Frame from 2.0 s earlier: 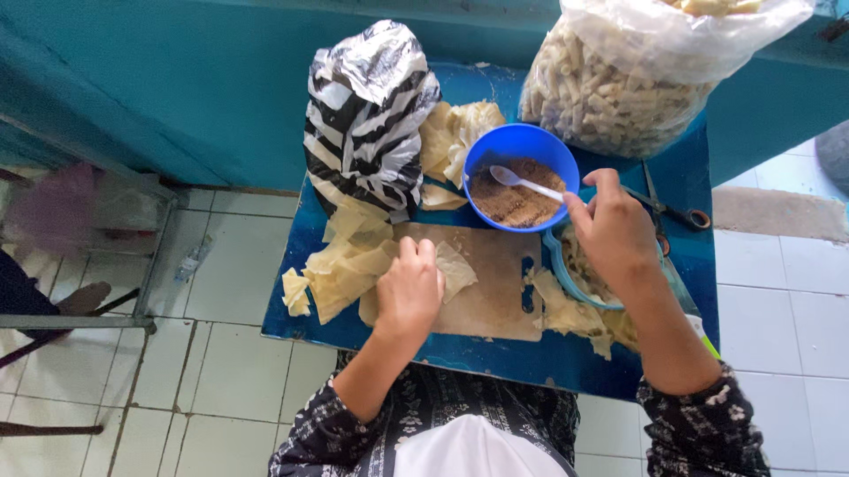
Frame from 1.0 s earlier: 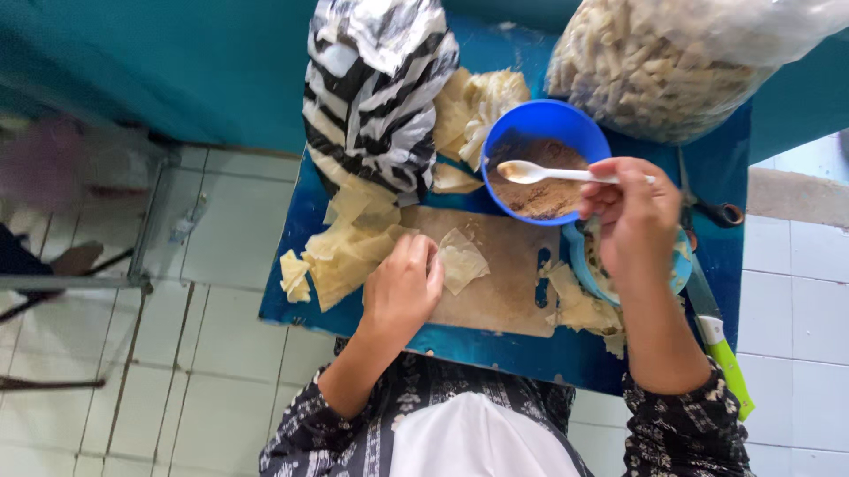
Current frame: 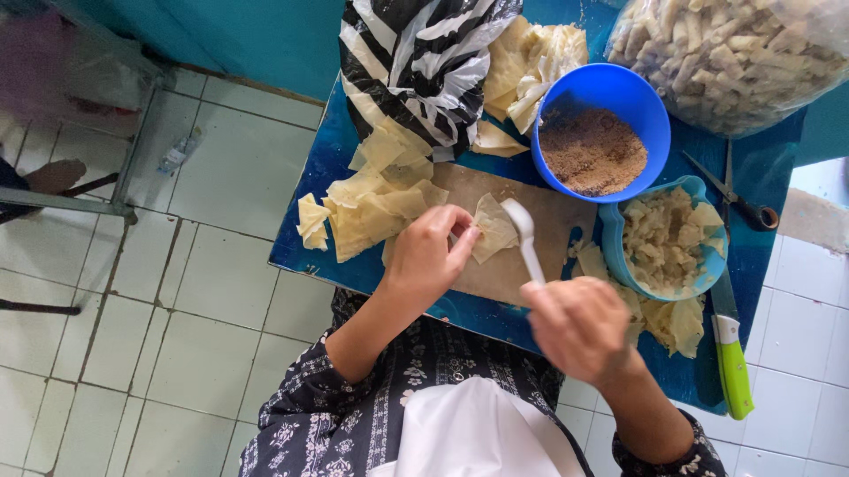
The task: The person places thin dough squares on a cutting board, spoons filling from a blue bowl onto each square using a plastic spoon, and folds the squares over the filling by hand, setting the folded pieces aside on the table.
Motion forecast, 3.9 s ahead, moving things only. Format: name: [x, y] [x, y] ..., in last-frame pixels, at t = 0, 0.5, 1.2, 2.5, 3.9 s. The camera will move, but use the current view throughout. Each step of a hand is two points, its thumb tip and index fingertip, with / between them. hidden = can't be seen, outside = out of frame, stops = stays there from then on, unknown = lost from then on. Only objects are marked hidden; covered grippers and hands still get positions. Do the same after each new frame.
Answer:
white plastic spoon: [531, 257] [628, 163] stops
thin dough square: [492, 228] [492, 230] [487, 230] [486, 221] [463, 220]
left hand: [473, 231]/[468, 226] [476, 235]/[475, 227] [475, 236]/[474, 223] [459, 238]/[467, 228] [461, 228]/[474, 192]
right hand: [544, 297]/[538, 281] [571, 217]/[582, 213] [507, 234]/[517, 216] [491, 239]/[495, 231] [487, 238]/[479, 218]

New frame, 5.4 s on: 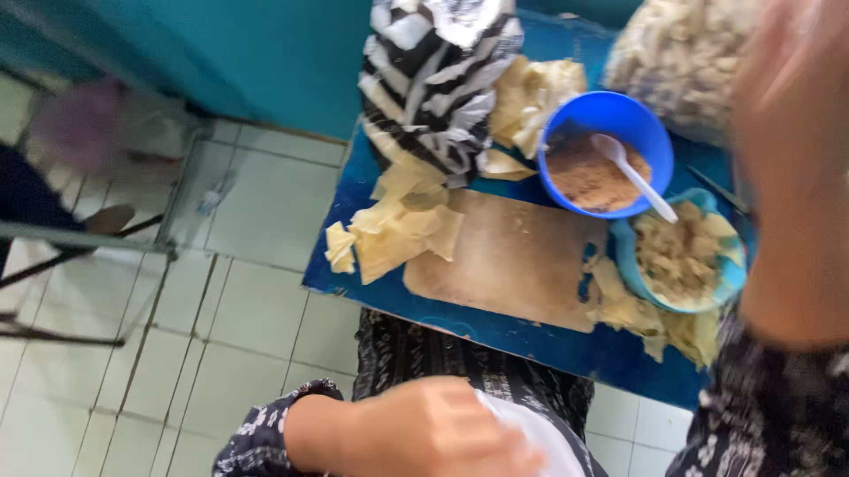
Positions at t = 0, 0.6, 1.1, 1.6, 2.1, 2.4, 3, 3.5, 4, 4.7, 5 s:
thin dough square: hidden [476, 237] [489, 254] [497, 276] [500, 260] [500, 260] [500, 260] [490, 257] [489, 257] [485, 260] [492, 260]
left hand: [476, 448]/[512, 431] [418, 270]/[421, 250] [459, 252]/[456, 231] [488, 270]/[488, 263] [493, 255]/[498, 219] [483, 268]/[469, 251] [477, 253]/[470, 228] [479, 256]/[465, 249] [478, 260]/[464, 251] [472, 269]/[459, 265] [474, 271]/[467, 264]
right hand: [669, 103]/[696, 77] [509, 274]/[492, 256] [505, 265]/[500, 254] [510, 268]/[506, 255] [598, 289]/[613, 272] [627, 302]/[642, 294] [542, 280]/[506, 246] [527, 274]/[494, 236] [524, 272]/[499, 236] [512, 279]/[492, 244] [522, 281]/[506, 241]

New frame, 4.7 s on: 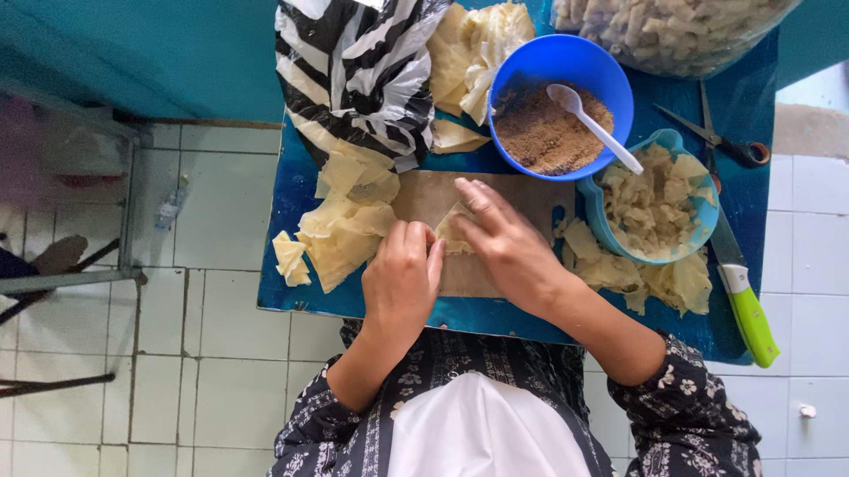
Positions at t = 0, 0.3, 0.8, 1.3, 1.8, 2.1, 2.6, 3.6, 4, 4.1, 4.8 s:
thin dough square: [454, 232] [461, 231] [474, 242] [474, 242] [474, 242] [474, 242] [474, 242] [455, 220] [465, 221] stops
left hand: [443, 244]/[428, 242] [445, 246]/[436, 240] [442, 252]/[436, 238] [444, 250]/[439, 233] [444, 249]/[439, 232] [444, 248]/[440, 230] [449, 243]/[444, 224] [444, 230]/[436, 206] stops
right hand: [487, 246]/[458, 214] [497, 248]/[472, 208] [612, 275]/[617, 236] [701, 286]/[674, 260] [712, 269]/[686, 253] [673, 243]/[645, 231] [679, 209]/[660, 194] [493, 231]/[456, 202] [500, 222]/[465, 187] [525, 227]/[492, 189] [620, 148]/[647, 108]

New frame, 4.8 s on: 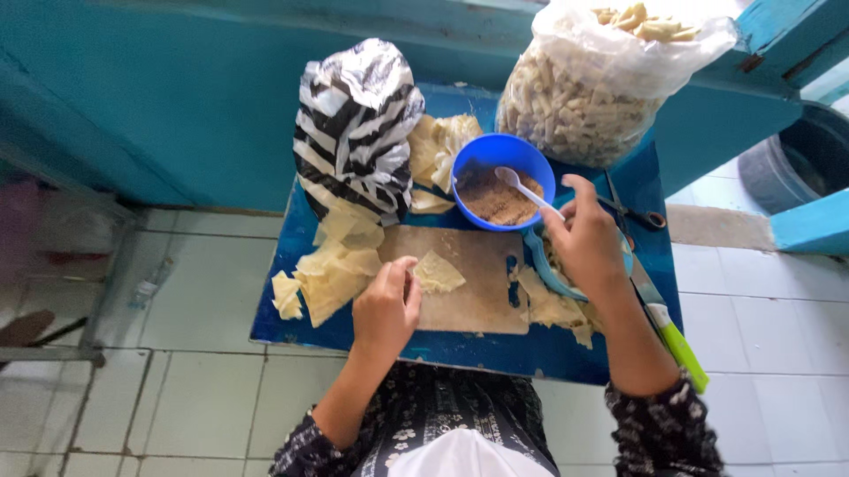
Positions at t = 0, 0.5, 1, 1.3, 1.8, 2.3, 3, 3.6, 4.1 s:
white plastic spoon: [532, 195] [499, 165] [490, 178] [494, 186] [537, 182] [488, 273] [528, 199] [515, 184] [515, 184]
left hand: [416, 280]/[412, 261] [417, 279]/[411, 260] [414, 281]/[411, 262] [414, 282]/[412, 262] [411, 282]/[408, 262] [420, 277]/[414, 255] [430, 274]/[426, 248] [432, 274]/[427, 267] [428, 277]/[426, 252]
right hand: [548, 214]/[562, 186] [492, 147]/[495, 152] [500, 160]/[492, 171] [508, 166]/[499, 176] [568, 161]/[558, 171] [512, 264]/[501, 265] [528, 202]/[538, 204] [462, 273]/[466, 266] [453, 277]/[457, 260]

